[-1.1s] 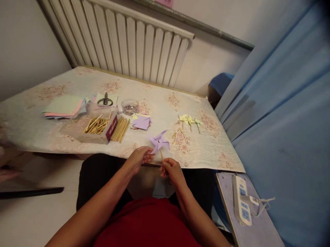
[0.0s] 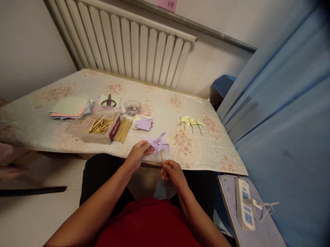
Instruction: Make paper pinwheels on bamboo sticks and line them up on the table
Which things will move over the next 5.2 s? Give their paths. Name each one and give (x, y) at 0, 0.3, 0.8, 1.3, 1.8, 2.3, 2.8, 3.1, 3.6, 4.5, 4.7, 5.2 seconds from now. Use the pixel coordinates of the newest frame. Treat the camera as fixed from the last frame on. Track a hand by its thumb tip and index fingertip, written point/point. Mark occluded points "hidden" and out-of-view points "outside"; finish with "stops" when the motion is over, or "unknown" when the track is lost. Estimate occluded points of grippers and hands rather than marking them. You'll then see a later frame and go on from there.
left hand: (153, 143)/(150, 145) (153, 144)/(151, 144) (152, 143)/(150, 144) (153, 144)/(150, 146) (153, 144)/(150, 146) (153, 142)/(150, 146) (154, 143)/(150, 147) (153, 142)/(150, 146) (150, 143)/(149, 136) (150, 148)/(152, 141) (151, 148)/(152, 145) (152, 147)/(152, 148)

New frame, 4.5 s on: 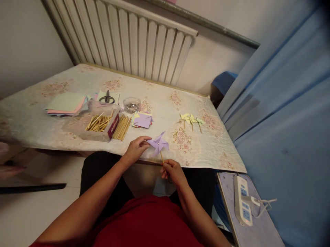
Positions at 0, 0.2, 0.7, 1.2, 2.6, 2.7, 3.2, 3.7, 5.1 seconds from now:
left hand: (150, 146)/(152, 139) (150, 145)/(152, 143) (151, 145)/(151, 146) (151, 147)/(152, 145) (151, 147)/(152, 146) (151, 147)/(152, 144) (148, 143)/(147, 137) (150, 139)/(150, 141) (150, 140)/(148, 143)

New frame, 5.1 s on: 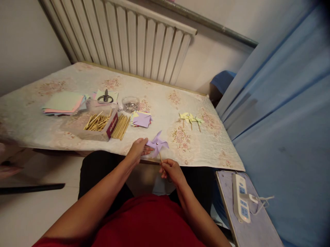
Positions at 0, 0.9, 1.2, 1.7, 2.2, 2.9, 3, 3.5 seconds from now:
purple paper pinwheel on a bamboo stick: (157, 143) (158, 144) (158, 144) (159, 144) (163, 142) (173, 135) (175, 133) (178, 129)
left hand: (149, 139)/(148, 142) (148, 147)/(148, 143) (148, 148)/(149, 145) (151, 148)/(150, 146) (143, 144)/(144, 141) (141, 138)/(140, 138) stops
right hand: (161, 164)/(160, 165) (162, 164)/(160, 165) (161, 164)/(160, 165) (162, 163)/(160, 165) (165, 160)/(164, 161) (174, 151)/(173, 152) (176, 150)/(175, 150) (179, 144)/(178, 144)

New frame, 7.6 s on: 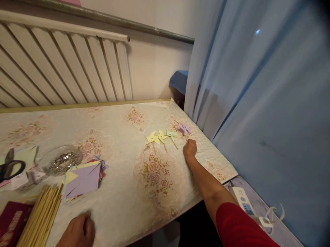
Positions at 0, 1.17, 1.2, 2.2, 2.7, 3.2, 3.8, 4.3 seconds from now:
purple paper pinwheel on a bamboo stick: (184, 130) (130, 176) (129, 176) (118, 183) (117, 185) (116, 186) (128, 170) (181, 136)
left hand: (89, 221)/(90, 216) (116, 210)/(118, 198) (116, 210)/(118, 198) (116, 211)/(118, 200) (117, 211)/(119, 201) (119, 212)/(120, 200) (117, 212)/(118, 200) (117, 209)/(118, 199)
right hand: (189, 143)/(188, 142) (139, 205)/(136, 202) (138, 205)/(135, 203) (132, 210)/(129, 207) (131, 211)/(128, 207) (130, 211)/(127, 207) (140, 196)/(137, 193) (188, 150)/(186, 149)

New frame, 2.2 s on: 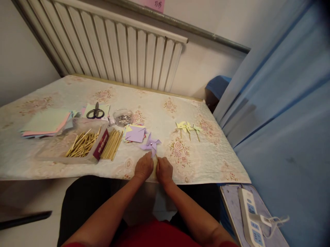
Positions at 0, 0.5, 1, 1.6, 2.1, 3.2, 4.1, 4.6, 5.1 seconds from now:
purple paper pinwheel on a bamboo stick: (151, 145) (150, 146) (150, 146) (160, 139) (206, 132) (203, 125) (203, 126) stops
left hand: (150, 159)/(151, 154) (151, 159)/(152, 154) (152, 159)/(152, 154) (151, 159)/(152, 153) (151, 157)/(152, 153) (151, 158)/(150, 155) (151, 158)/(150, 155) (151, 158)/(151, 155) (150, 160)/(151, 160)
right hand: (159, 163)/(157, 161) (159, 163)/(157, 160) (159, 163)/(156, 160) (167, 156)/(165, 154) (209, 144)/(207, 143) (207, 136)/(206, 137) (207, 136)/(206, 137) (209, 140)/(210, 138) (201, 153)/(201, 150)

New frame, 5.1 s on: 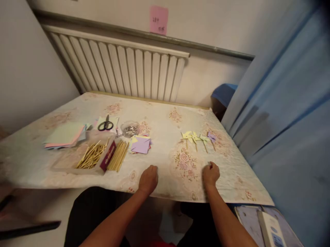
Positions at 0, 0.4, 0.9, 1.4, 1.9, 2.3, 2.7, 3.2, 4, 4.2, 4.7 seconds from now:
purple paper square with diagonal cuts: (141, 145) (141, 145) (141, 145) (141, 145) (141, 145) (139, 145) (142, 144) (147, 138) (147, 152) stops
left hand: (155, 172)/(157, 173) (154, 173)/(157, 173) (153, 170)/(155, 172) (152, 168)/(155, 169) (144, 168)/(145, 168) (143, 167)/(143, 168) (144, 166)/(142, 168) (141, 161)/(141, 163) (140, 155)/(144, 150) (139, 155)/(144, 148) (142, 157)/(144, 149)
right hand: (210, 166)/(210, 162) (188, 171)/(187, 167) (178, 168)/(178, 166) (176, 166)/(176, 165) (142, 148)/(141, 147) (131, 152)/(133, 148) (132, 149)/(133, 149) (146, 136)/(145, 138) (151, 150)/(153, 153) (151, 152)/(153, 154) (152, 153)/(154, 153)

